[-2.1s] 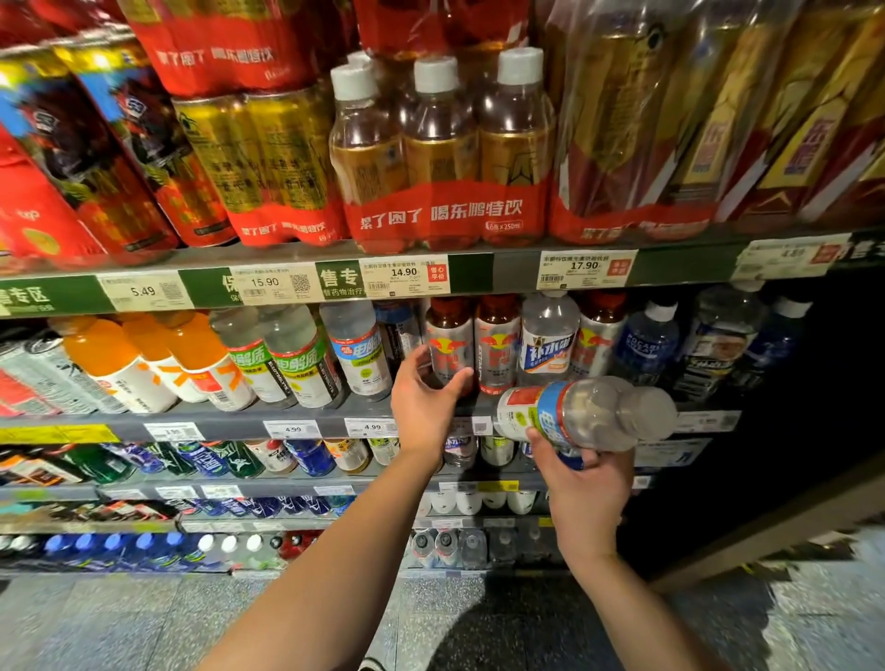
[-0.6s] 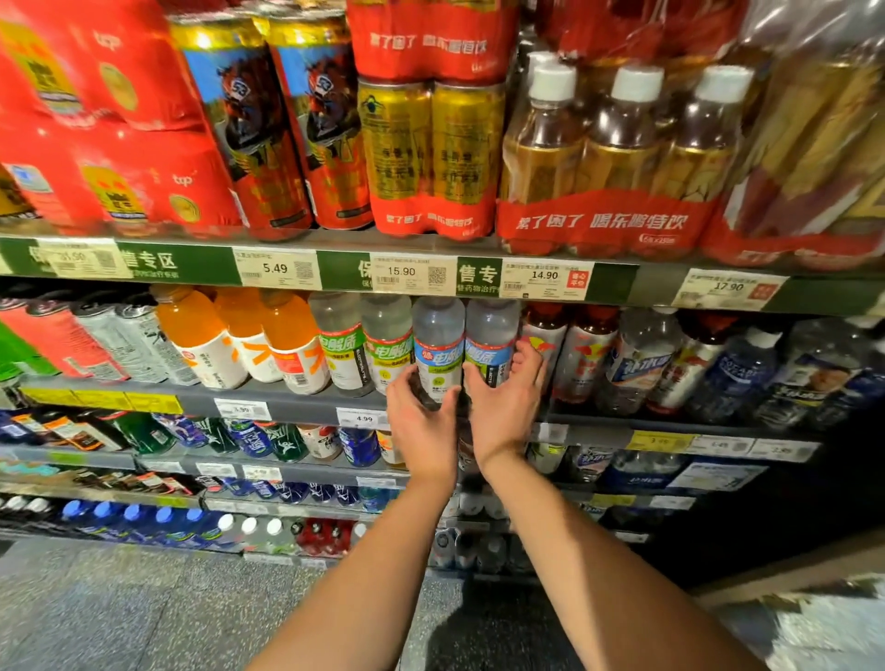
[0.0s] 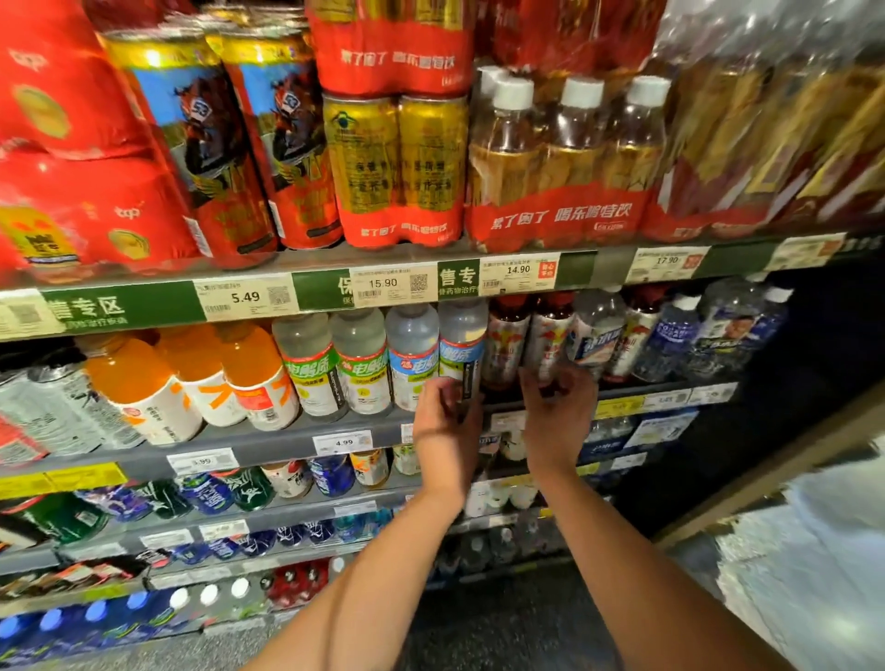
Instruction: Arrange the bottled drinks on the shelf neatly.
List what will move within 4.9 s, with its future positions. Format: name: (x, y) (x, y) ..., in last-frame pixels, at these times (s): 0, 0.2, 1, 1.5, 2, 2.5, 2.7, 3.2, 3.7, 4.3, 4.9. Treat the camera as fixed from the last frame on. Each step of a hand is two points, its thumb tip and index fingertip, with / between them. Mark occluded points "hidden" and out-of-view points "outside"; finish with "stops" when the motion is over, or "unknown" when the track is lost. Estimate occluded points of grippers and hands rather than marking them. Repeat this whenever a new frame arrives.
clear bottle with white, blue and orange label: (595, 335) (595, 335) (603, 332) (615, 336) (613, 352) (536, 366) (523, 366) (567, 376) (721, 348) (749, 317) (761, 313)
red-capped Red Bull bottle: (635, 332) (635, 332) (635, 332) (641, 324) (627, 327) (609, 325) (604, 329) (587, 335) (601, 327) stops
left hand: (475, 398)/(463, 393) (509, 408)/(500, 390) (622, 360)/(566, 344) (619, 363)/(579, 354) (608, 376)/(565, 367) (534, 402)/(493, 382) (528, 405)/(474, 376) (568, 418)/(514, 383) (667, 385)/(629, 364) (664, 351)/(638, 335) (665, 353)/(629, 337)
right hand: (522, 368)/(551, 366) (568, 359)/(605, 356) (636, 361)/(648, 344) (644, 353)/(649, 340) (605, 355)/(639, 334) (580, 349)/(614, 337) (576, 362)/(608, 336) (566, 374)/(589, 335) (666, 388)/(671, 370) (718, 354)/(746, 336) (693, 340)/(733, 326)

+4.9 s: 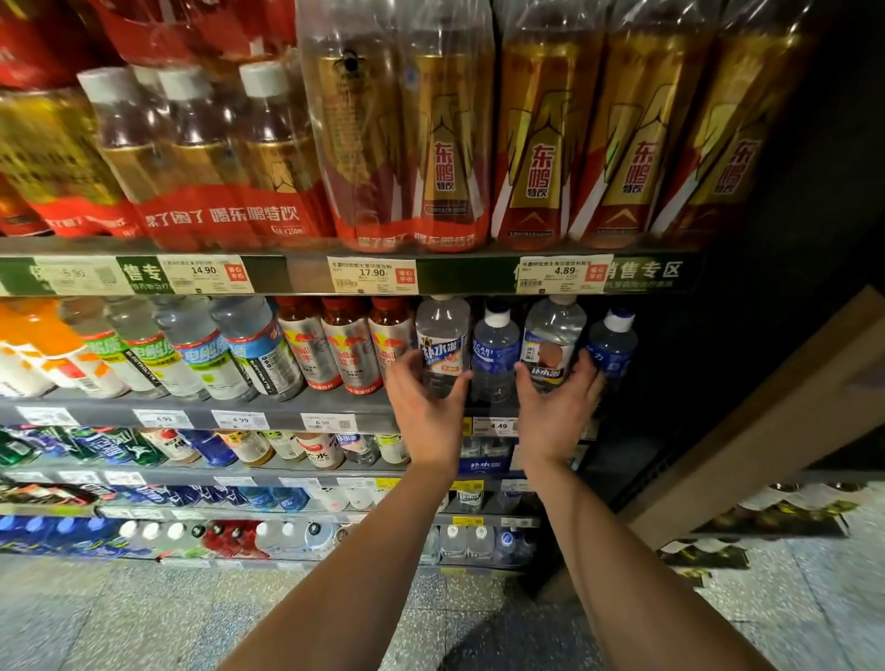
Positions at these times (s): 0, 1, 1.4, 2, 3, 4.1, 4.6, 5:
large clear white-capped drink bottle: (550, 344) (551, 361) (528, 379) (595, 372) (579, 372) (495, 343) stops
blue Pocari Sweat bottle: (495, 353) (493, 353) (488, 344) (497, 351) (460, 372) (499, 399) (554, 361) (543, 343)
left hand: (469, 374)/(424, 352) (508, 396)/(474, 361) (495, 393)/(480, 367) (505, 394)/(479, 357) (497, 396)/(441, 362) (511, 437)/(465, 373) (588, 397)/(542, 356) (578, 369)/(541, 337)
right hand: (517, 364)/(578, 353) (537, 396)/(573, 377) (501, 404)/(548, 353) (562, 382)/(599, 362) (550, 391)/(588, 365) (575, 397)/(590, 389) (611, 393)/(633, 368) (601, 394)/(622, 369)

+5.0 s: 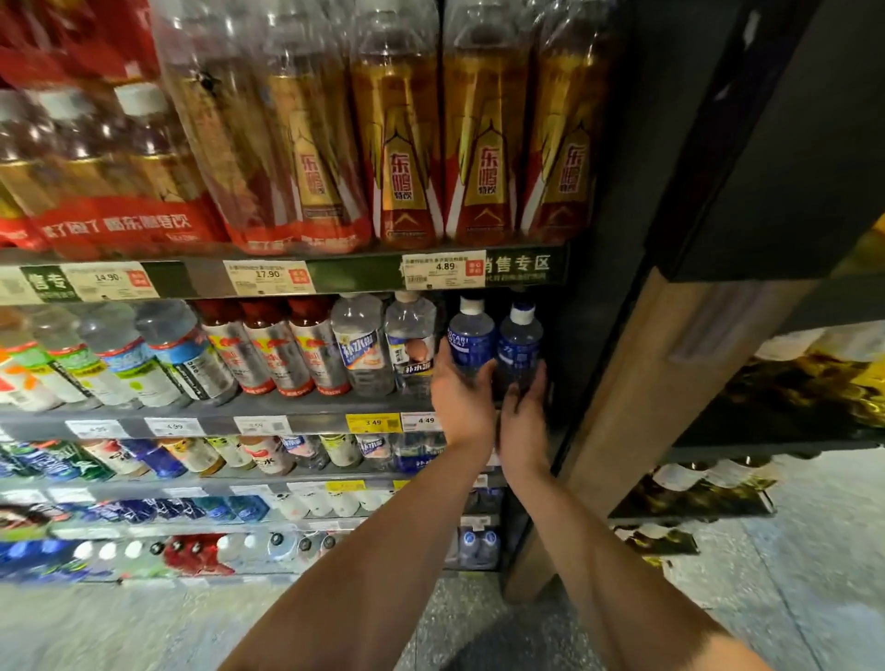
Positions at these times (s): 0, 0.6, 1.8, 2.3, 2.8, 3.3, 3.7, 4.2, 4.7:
blue Pocari Sweat bottle: (470, 340) (464, 355) (503, 350) (503, 350) hidden hidden hidden hidden hidden
blue Pocari Sweat bottle: (519, 346) (509, 349) (485, 352) hidden hidden hidden hidden hidden hidden
clear bottle with pink and blue label: (306, 451) (306, 451) (306, 451) (306, 451) (301, 436) (298, 437) (298, 438) (304, 433) (336, 434)
yellow-green vitamin drink bottle: (342, 450) (342, 450) (342, 450) (342, 450) (337, 436) (336, 433) (348, 444) (399, 486) (401, 497)
left hand: (490, 361)/(456, 333) (472, 392)/(442, 360) (290, 510)/(274, 486) (309, 478)/(281, 457) (311, 455)/(284, 440) (302, 464)/(282, 445) (311, 460)/(284, 446) (326, 449)/(289, 444) (353, 454)/(323, 443)
right hand: (514, 384)/(536, 360) (502, 394)/(533, 365) (354, 509)/(372, 499) (327, 478)/(350, 466) (327, 457)/(360, 435) (318, 443)/(360, 432) (321, 459)/(371, 451) (368, 493)/(412, 482) (379, 507)/(405, 493)

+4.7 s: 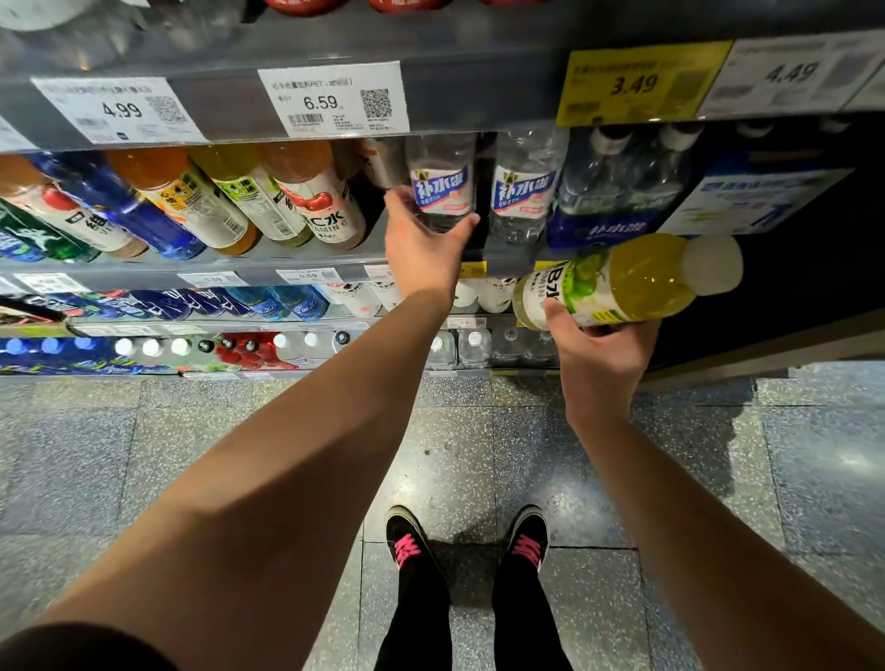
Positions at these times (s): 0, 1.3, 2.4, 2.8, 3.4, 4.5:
clear bottle with pink and blue label: (442, 181) (473, 188) stops
yellow-green vitamin drink bottle: (622, 282) (383, 184) (390, 183) stops
peach-colored vitamin drink bottle: (317, 192) (317, 192) (305, 191) (313, 184) (321, 211) (396, 248)
yellow-green vitamin drink bottle: (254, 194) (254, 194) (254, 184) (253, 188) (263, 186) (333, 185)
left hand: (476, 216)/(420, 198) (332, 230)/(289, 209) (284, 207)/(238, 190) (270, 213)/(228, 188) (287, 215)/(239, 189) (342, 222)/(305, 195)
right hand: (550, 300)/(606, 276) (346, 216)/(408, 177) (291, 226)/(346, 181) (285, 205)/(363, 177) (273, 223)/(352, 205) (338, 262)/(410, 249)

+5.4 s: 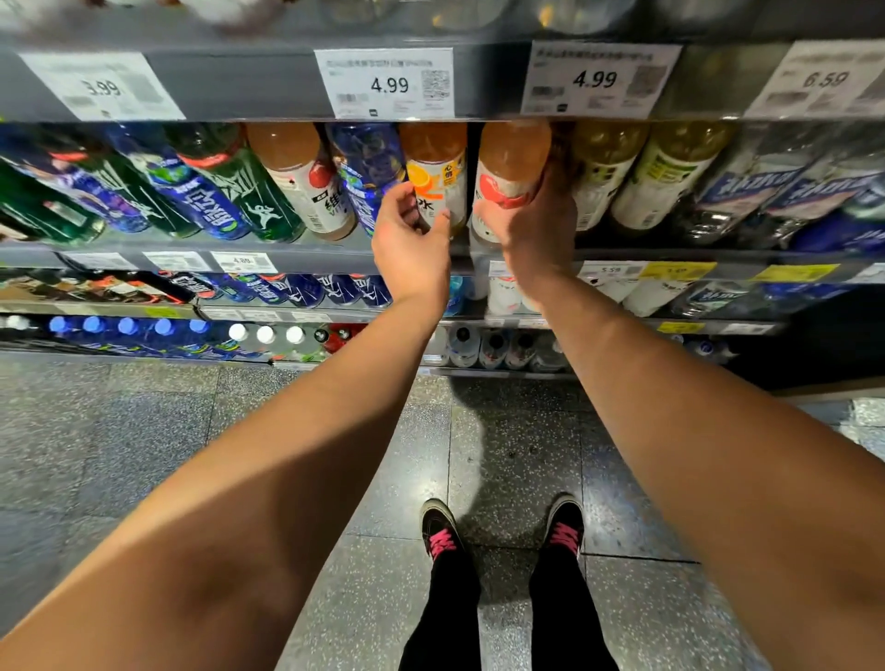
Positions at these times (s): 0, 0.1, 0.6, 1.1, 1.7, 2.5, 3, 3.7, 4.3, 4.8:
blue Mizone bottle: (369, 172) (369, 172) (369, 172) (373, 182) (382, 170) (473, 235) (520, 240) (444, 230) (328, 188) (318, 175)
peach-colored vitamin drink bottle: (304, 180) (304, 180) (304, 180) (300, 181) (296, 175) (310, 170) (353, 171) (375, 173) stops
left hand: (442, 212)/(412, 191) (440, 214)/(411, 192) (363, 215)/(332, 209) (332, 233)/(287, 215) (309, 219)/(283, 196) (355, 200)/(300, 182) (390, 206)/(347, 190) (327, 230)/(311, 214) (250, 226)/(229, 210) (225, 214)/(209, 205)
right hand: (472, 201)/(531, 160) (468, 202)/(521, 163) (453, 224)/(490, 210) (351, 230)/(399, 195) (330, 196)/(408, 177) (402, 254)/(473, 241) (449, 268)/(514, 251) (381, 264)/(445, 235) (281, 230)/(334, 191) (277, 202)/(331, 171)

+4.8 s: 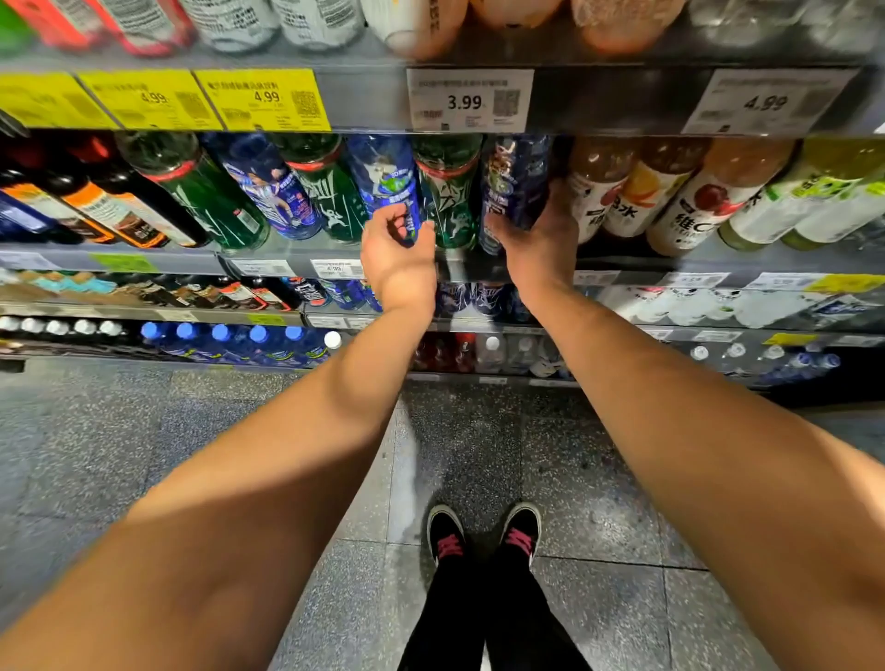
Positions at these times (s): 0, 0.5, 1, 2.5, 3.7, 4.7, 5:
blue Mizone bottle: (514, 187) (526, 197) (595, 242) (472, 202) (454, 189) (372, 231) (322, 189)
green Scream sports drink bottle: (448, 191) (445, 178) (495, 179) (542, 191) stops
blue Mizone bottle: (387, 180) (387, 180) (387, 180) (376, 187) (357, 173) stops
green Scream sports drink bottle: (328, 188) (328, 188) (328, 188) (328, 188) (321, 180) (199, 239) (158, 237)
left hand: (425, 223)/(404, 215) (473, 197)/(417, 187) (519, 198)/(474, 187) (403, 206)/(361, 190) (347, 194)/(309, 193) (259, 273)/(211, 283) (221, 280)/(170, 288)
right hand: (487, 212)/(536, 183) (498, 237)/(553, 201) (549, 284)/(600, 256) (436, 252)/(484, 214) (429, 220)/(476, 185) (349, 275)/(391, 234) (302, 236)/(345, 208)

